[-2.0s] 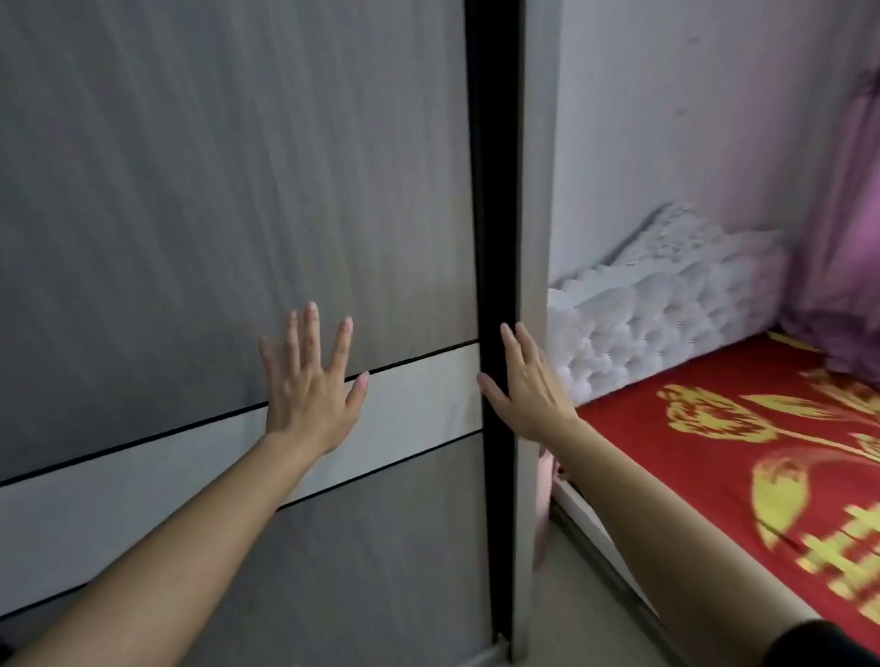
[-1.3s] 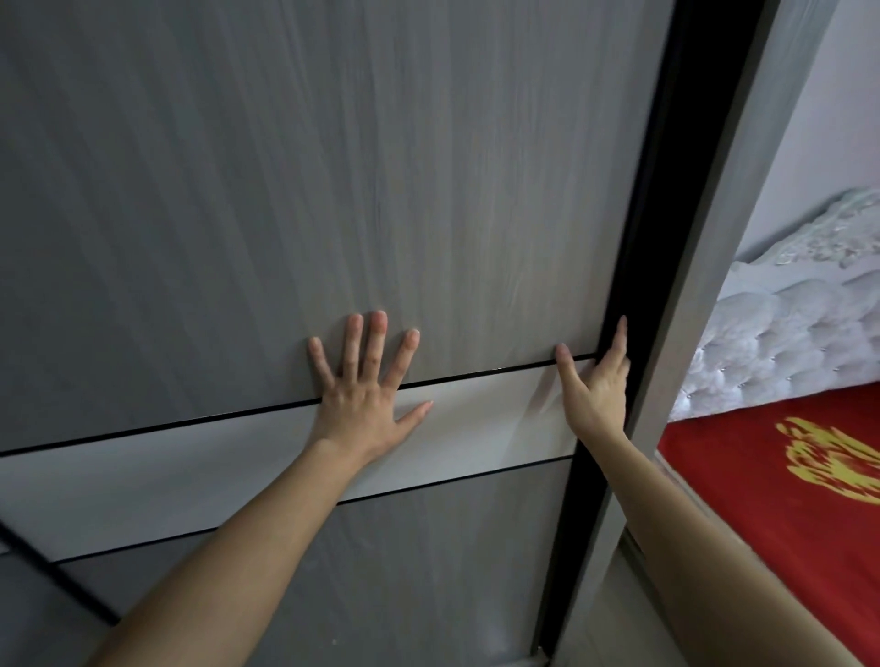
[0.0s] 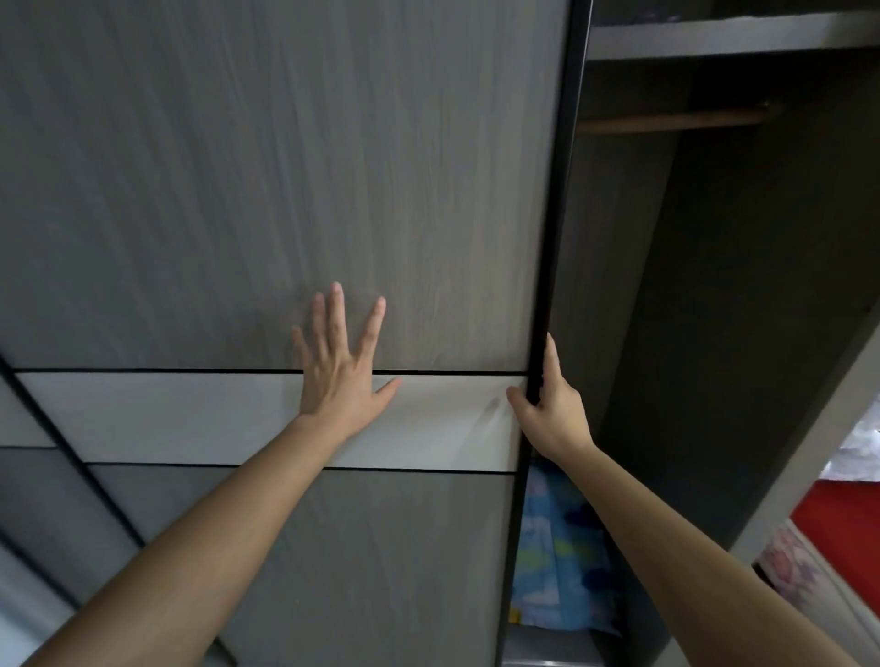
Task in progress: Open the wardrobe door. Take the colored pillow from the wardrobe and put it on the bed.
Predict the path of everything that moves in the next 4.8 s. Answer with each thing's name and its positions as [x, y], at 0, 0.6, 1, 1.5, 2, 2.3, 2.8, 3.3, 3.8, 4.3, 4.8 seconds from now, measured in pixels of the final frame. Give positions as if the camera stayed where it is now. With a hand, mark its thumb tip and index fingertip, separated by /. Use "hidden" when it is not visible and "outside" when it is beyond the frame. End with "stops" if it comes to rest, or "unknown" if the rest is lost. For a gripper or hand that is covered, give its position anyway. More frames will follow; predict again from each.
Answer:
grey sliding wardrobe door with white stripe: [275, 316] [189, 326] [138, 325] [109, 323] [278, 548] stops
multicolored patterned pillow: [547, 557] [547, 557] [547, 557] [547, 557] [547, 557] [547, 557] [547, 557] [547, 557] [497, 511] [499, 529] [517, 568]
left hand: [399, 384]/[373, 300] [301, 350]/[272, 301] [246, 354]/[210, 306] [228, 350]/[188, 309] [429, 422]/[439, 389] [501, 436]/[505, 406] [520, 460]/[514, 441] [491, 482]/[484, 463] [488, 494]/[476, 477] [489, 541]/[472, 527] [491, 571]/[491, 554]
right hand: [512, 386]/[550, 329] [410, 381]/[430, 329] [347, 382]/[368, 330] [331, 394]/[327, 335] [522, 443]/[530, 407] [604, 468]/[618, 435] [572, 474]/[577, 457] [534, 483]/[538, 468] [511, 493]/[524, 468] [512, 528]/[523, 504] [534, 581]/[541, 559]

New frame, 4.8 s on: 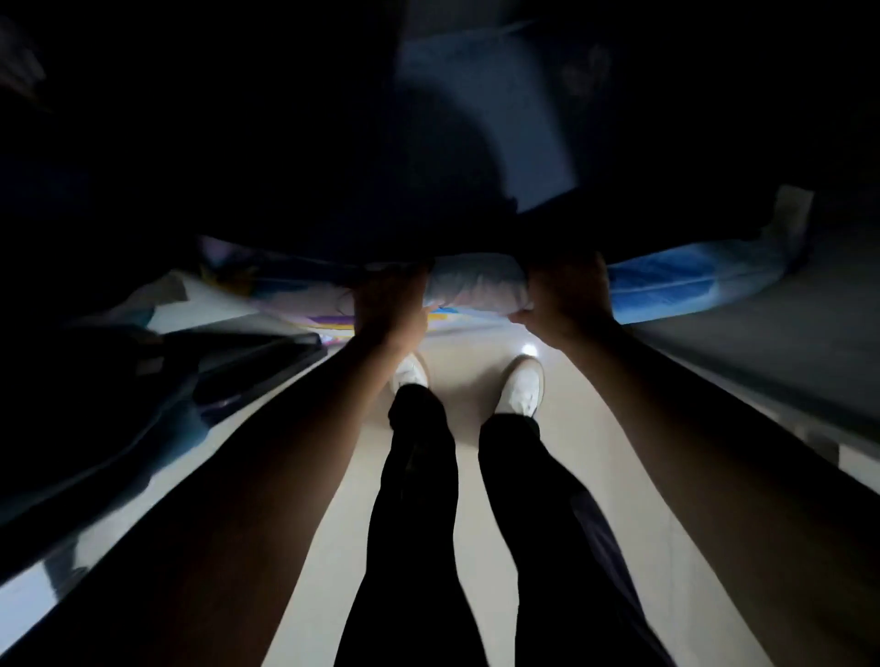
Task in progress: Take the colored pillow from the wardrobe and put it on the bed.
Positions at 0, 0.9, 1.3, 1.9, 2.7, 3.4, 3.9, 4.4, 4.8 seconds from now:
multicolored patterned pillow: [474, 289] [487, 416] [556, 533] outside outside outside outside outside outside
left hand: [422, 302]/[423, 262] [411, 592]/[385, 561] outside unknown
right hand: [509, 316]/[528, 261] outside/[561, 637] outside unknown

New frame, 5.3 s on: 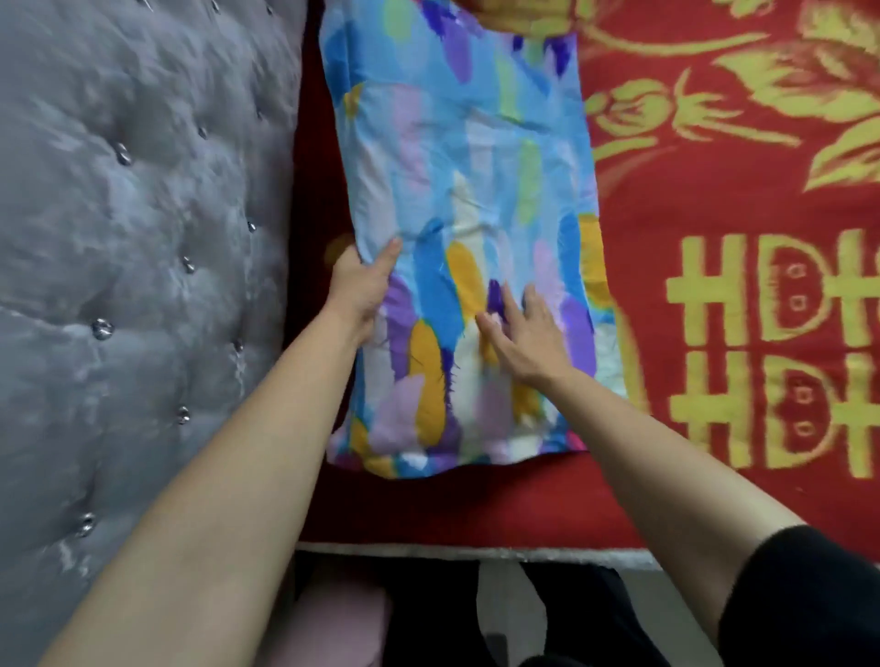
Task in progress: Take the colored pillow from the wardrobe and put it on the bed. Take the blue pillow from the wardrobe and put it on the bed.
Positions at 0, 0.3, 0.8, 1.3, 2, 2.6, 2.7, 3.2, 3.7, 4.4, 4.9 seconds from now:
multicolored patterned pillow: [467, 241] [454, 258] [450, 255] [397, 231] [399, 236] [402, 261] stops
left hand: [401, 247]/[392, 245] [376, 327]/[333, 313] [336, 302]/[336, 304] [325, 281]/[290, 257] [365, 355]/[336, 330] [68, 286]/outside unknown
right hand: [484, 316]/[506, 285] [467, 311]/[474, 317] [550, 276]/[574, 286] [452, 294]/[486, 263] [450, 373]/[464, 328] [559, 140]/outside unknown

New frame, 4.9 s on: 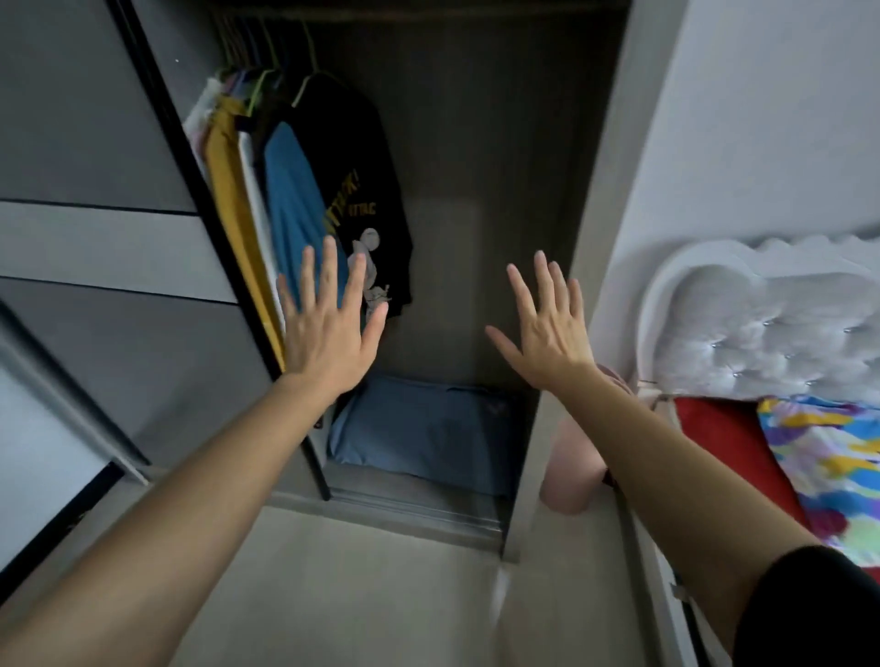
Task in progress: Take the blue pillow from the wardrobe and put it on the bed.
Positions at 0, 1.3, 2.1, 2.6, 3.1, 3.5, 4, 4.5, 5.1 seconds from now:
plain blue pillow: [424, 433] [424, 433] [424, 433] [424, 433] [422, 427] [409, 454] [409, 438] [415, 441] [510, 603]
left hand: [380, 303]/[353, 255] [383, 294]/[381, 274] [403, 439]/[404, 421] [398, 474]/[408, 442] [398, 452]/[404, 445] [372, 473]/[388, 463] [386, 420]/[393, 419] [410, 410]/[423, 413] [544, 504]/[570, 513]
right hand: [492, 329]/[517, 270] [420, 306]/[444, 282] [422, 451]/[438, 432] [432, 480]/[440, 452] [439, 466]/[438, 449] [421, 492]/[424, 482] [431, 438]/[437, 438] [434, 448]/[450, 456] outside

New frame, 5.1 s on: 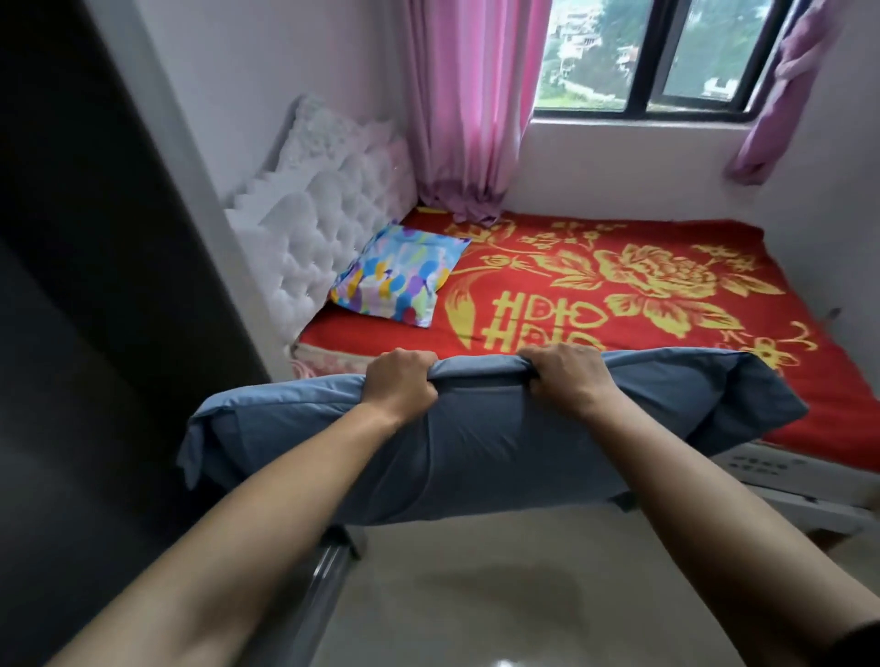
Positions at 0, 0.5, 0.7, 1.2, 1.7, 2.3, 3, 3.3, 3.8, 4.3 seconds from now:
plain blue pillow: [481, 433] [494, 412] [465, 395] [472, 309] [456, 262] [423, 231] [404, 255] [406, 264] [408, 265] [396, 245]
left hand: [423, 385]/[431, 374] [454, 351]/[465, 345] [444, 330]/[444, 314] [443, 293]/[438, 271] [436, 227]/[443, 212] [407, 203]/[404, 201] [375, 234]/[367, 228] [372, 264]/[366, 258] [366, 250]/[356, 248] [352, 220]/[354, 229]
right hand: [532, 373]/[526, 366] [524, 384]/[520, 342] [492, 348]/[499, 333] [482, 262]/[471, 256] [484, 218]/[472, 207] [440, 194]/[463, 187] [398, 250]/[407, 249] [393, 268]/[401, 263] [410, 259]/[439, 272] [412, 242]/[433, 245]

